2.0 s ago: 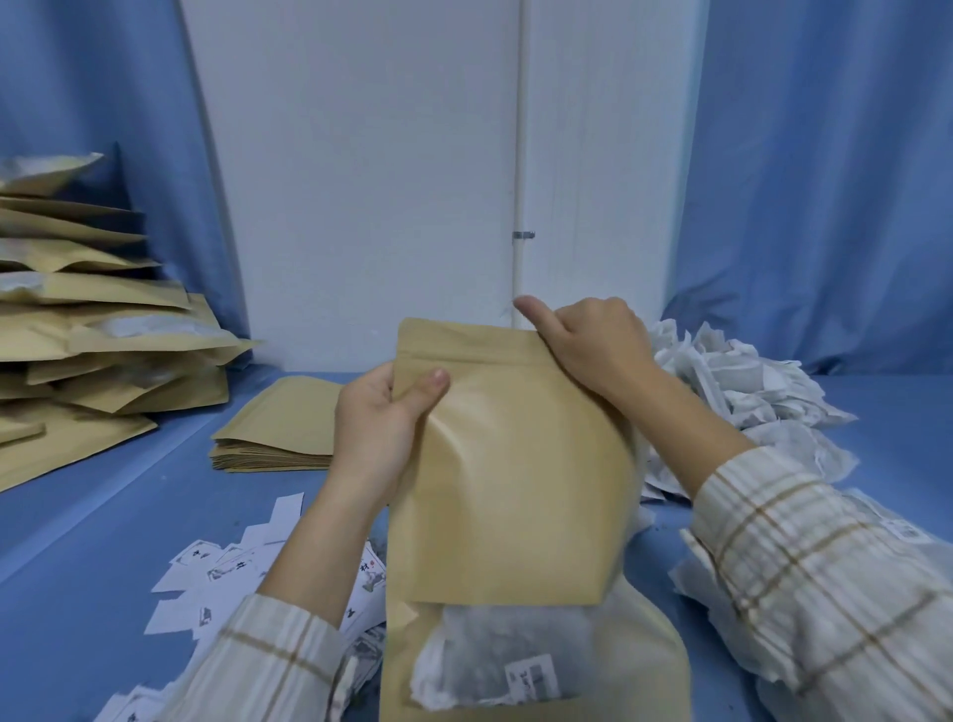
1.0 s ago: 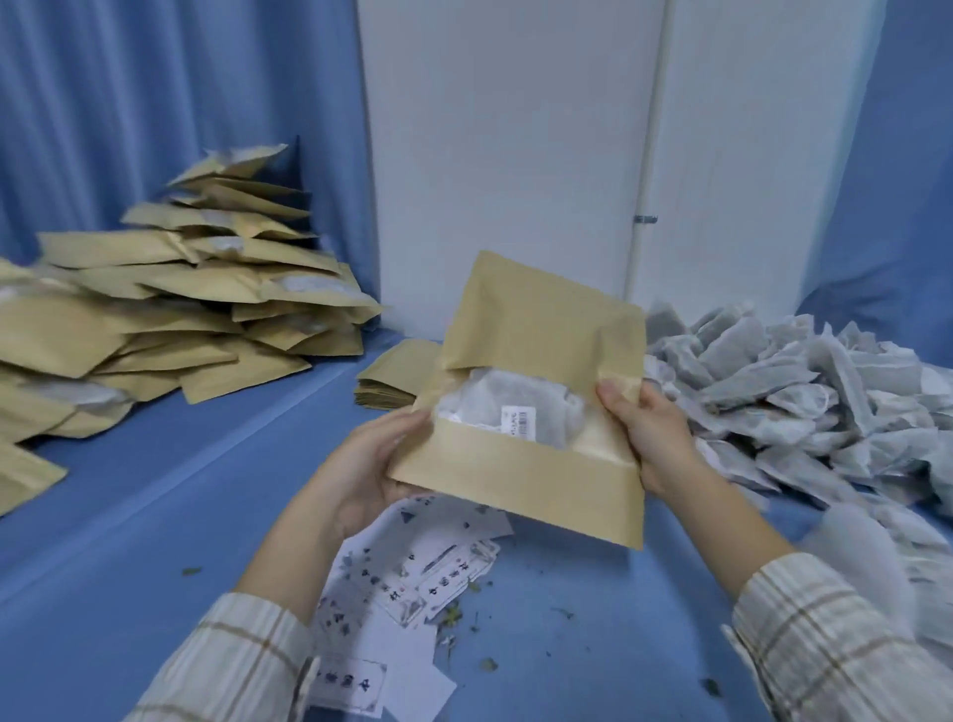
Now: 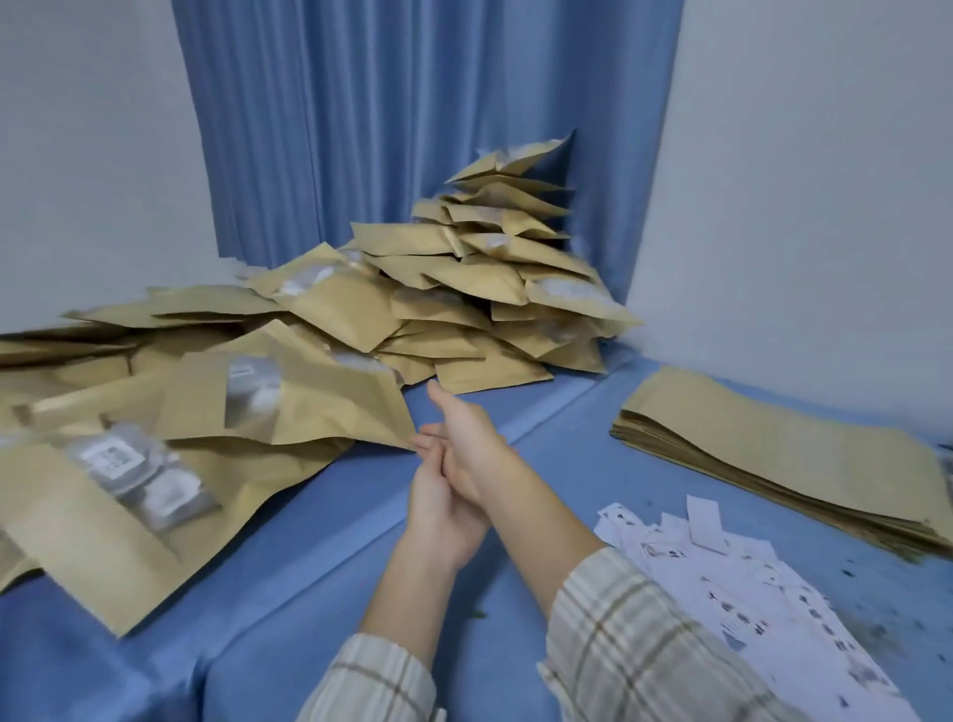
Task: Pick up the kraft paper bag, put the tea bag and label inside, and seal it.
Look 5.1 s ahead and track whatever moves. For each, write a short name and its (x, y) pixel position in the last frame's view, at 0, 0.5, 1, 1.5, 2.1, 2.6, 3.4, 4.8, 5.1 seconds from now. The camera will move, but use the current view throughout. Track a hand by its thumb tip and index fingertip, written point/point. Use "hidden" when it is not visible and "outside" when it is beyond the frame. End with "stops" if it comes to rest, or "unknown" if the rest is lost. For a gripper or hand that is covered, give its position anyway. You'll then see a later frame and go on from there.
kraft paper pouch with window: (789, 444) (789, 444) (823, 438) (918, 377) outside outside outside outside outside
left hand: (442, 434)/(482, 423) (656, 450)/(657, 454) (708, 421)/(714, 446) (732, 443)/(742, 366) outside outside (930, 623)/(910, 653) outside outside
right hand: (421, 379)/(422, 405) (706, 435)/(704, 422) (762, 489)/(760, 485) (868, 473)/(816, 449) outside outside outside unknown

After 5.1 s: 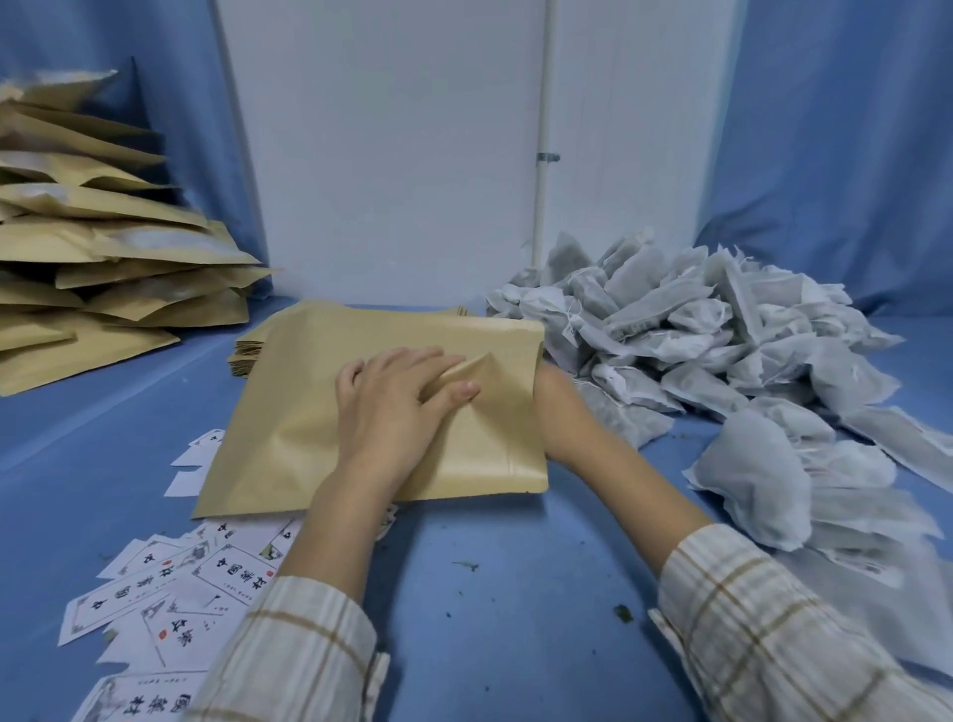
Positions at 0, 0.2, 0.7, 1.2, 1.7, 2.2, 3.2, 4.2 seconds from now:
kraft paper pouch with window: (380, 414) (388, 412) (387, 402) (442, 388) (386, 393) (390, 410) (387, 410) (421, 399)
white tea bag: hidden hidden hidden hidden (580, 381) (570, 346) hidden hidden
white tea bag: hidden hidden hidden hidden hidden hidden (597, 354) (589, 374)
left hand: (471, 370)/(467, 350) (479, 361)/(471, 344) (469, 339)/(466, 334) (537, 347)/(538, 337) (491, 347)/(488, 344) (479, 350)/(479, 347) (481, 345)/(479, 346) (507, 327)/(505, 337)
right hand: (510, 389)/(507, 385) (566, 350)/(566, 349) (604, 296)/(615, 273) (568, 376)/(559, 373) (570, 400)/(574, 383) (596, 323)/(624, 297) (630, 317)/(630, 322) (585, 338)/(568, 330)

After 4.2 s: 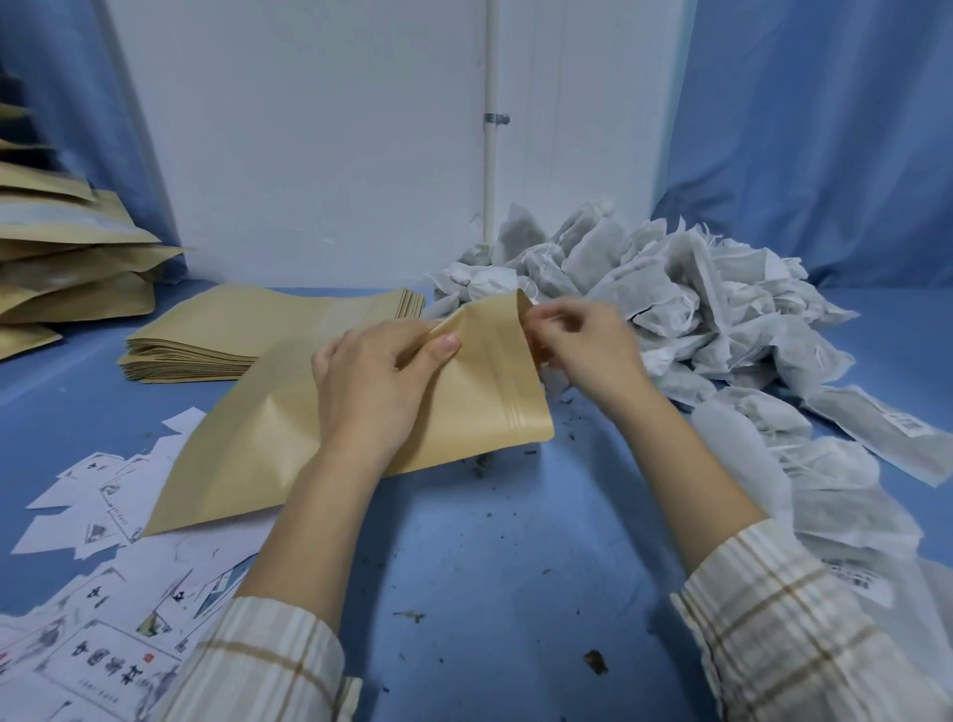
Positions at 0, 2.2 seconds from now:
left hand: (450, 319)/(448, 331) (474, 334)/(477, 338)
right hand: (543, 328)/(523, 319) (487, 389)/(484, 388)

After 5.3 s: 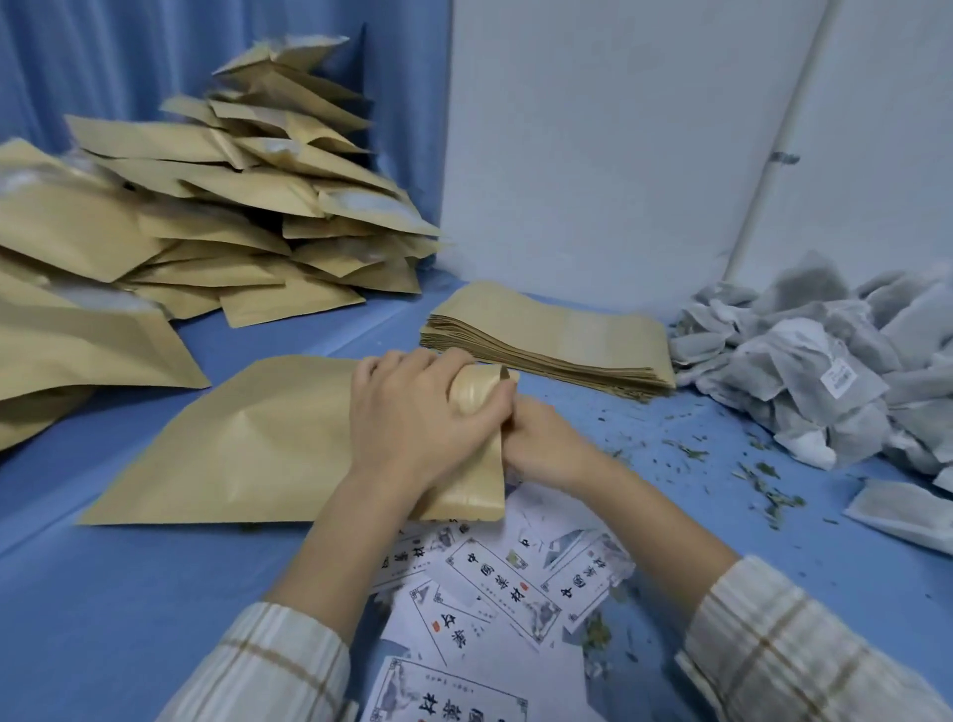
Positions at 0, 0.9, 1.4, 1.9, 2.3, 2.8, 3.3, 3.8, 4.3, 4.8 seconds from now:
kraft paper pouch with window: (305, 442) (338, 445) (360, 439) (425, 359) (516, 251) (689, 243) (794, 358) (808, 386) (813, 426) (842, 409)
left hand: (508, 387)/(477, 368) (512, 374)/(489, 369) (548, 372)/(545, 353) (544, 392)/(542, 270) (542, 94)/(527, 78) outside (714, 104)/(746, 108) (681, 120)/(668, 179) (777, 206)/(761, 200) (784, 146)/(782, 184)
right hand: (485, 433)/(472, 427) (561, 426)/(566, 431) (509, 467)/(510, 426) (489, 303)/(486, 303) (710, 127)/(623, 163) outside/(912, 6) (896, 102)/(837, 64) (923, 74)/outside (880, 154)/(917, 211) (794, 196)/(851, 196)

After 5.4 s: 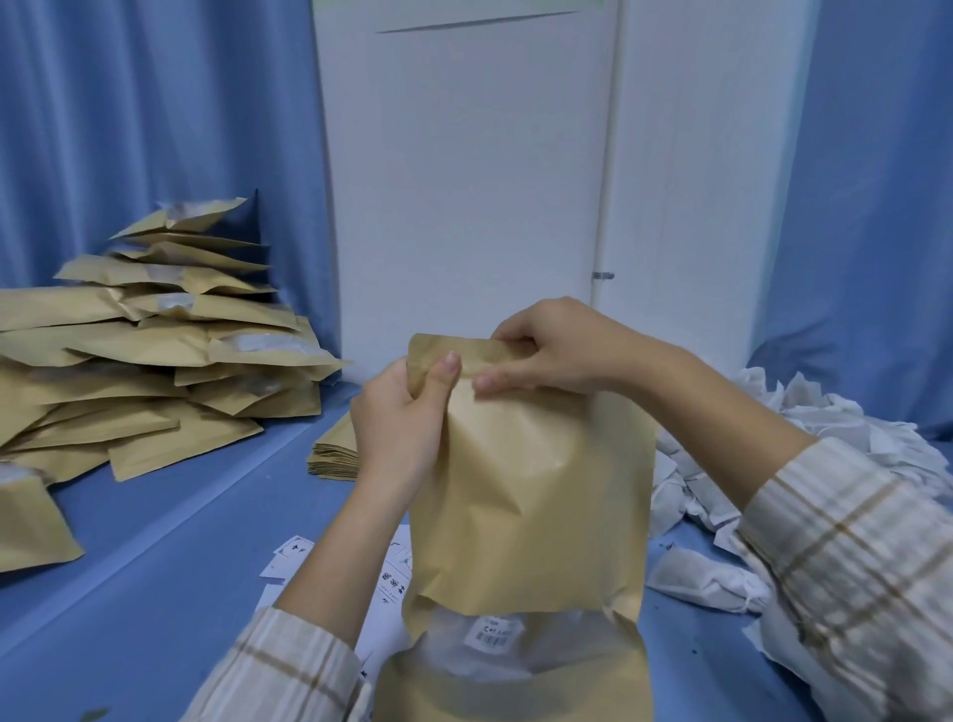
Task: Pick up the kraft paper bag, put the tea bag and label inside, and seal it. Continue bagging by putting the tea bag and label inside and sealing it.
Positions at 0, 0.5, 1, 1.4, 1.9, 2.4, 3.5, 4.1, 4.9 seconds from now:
kraft paper pouch with window: (526, 529) (540, 538) (534, 543) (553, 546) (525, 547) (505, 552) (292, 468) outside outside
kraft paper pouch with window: (340, 433) (340, 433) (340, 433) (340, 433) (340, 433) (340, 433) (340, 433) (340, 433) (413, 427)
left hand: (448, 348)/(434, 401) (437, 358)/(415, 399) (430, 355)/(405, 397) (459, 356)/(464, 405) (419, 359)/(420, 404) (408, 379)/(413, 395) (136, 469)/(215, 477) (113, 449)/(126, 451) (376, 463)/(375, 474)
right hand: (467, 373)/(505, 367) (440, 376)/(487, 378) (486, 375)/(564, 365) (470, 366)/(543, 379) (549, 324)/(607, 378) (574, 309)/(590, 377) (383, 428)/(365, 432) (115, 403)/(93, 437) (412, 472)/(425, 456)

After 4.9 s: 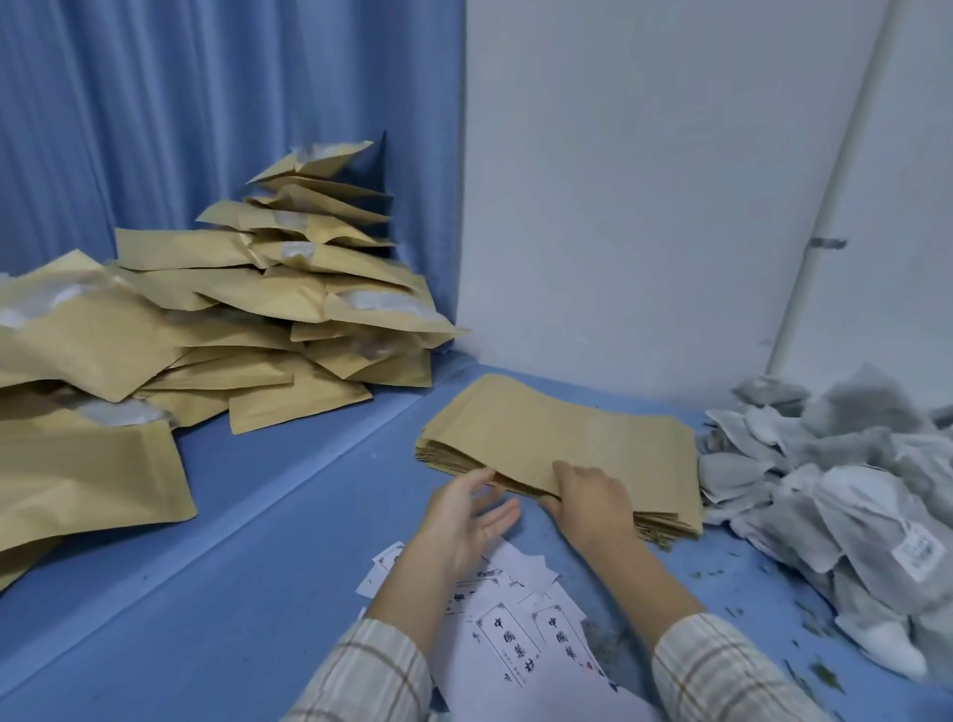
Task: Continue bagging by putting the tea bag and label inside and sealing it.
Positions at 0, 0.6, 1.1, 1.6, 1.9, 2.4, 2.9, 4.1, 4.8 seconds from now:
kraft paper pouch with window: (566, 444) hidden hidden outside outside outside outside (540, 716) (746, 715)
left hand: (501, 471)/(497, 484) (459, 413)/(446, 380) (372, 629)/(447, 521) (634, 627)/(598, 569) (640, 598)/(599, 580) (579, 600)/(594, 652) (596, 624)/(603, 682) (714, 677)/(715, 589) (723, 537)/(710, 497)
right hand: (539, 484)/(555, 464) (498, 481)/(465, 444) (637, 532)/(608, 541) (623, 638)/(627, 644) (608, 640)/(616, 653) (609, 637)/(601, 632) (699, 640)/(699, 655) (702, 667)/(700, 690) (892, 570)/(942, 528)

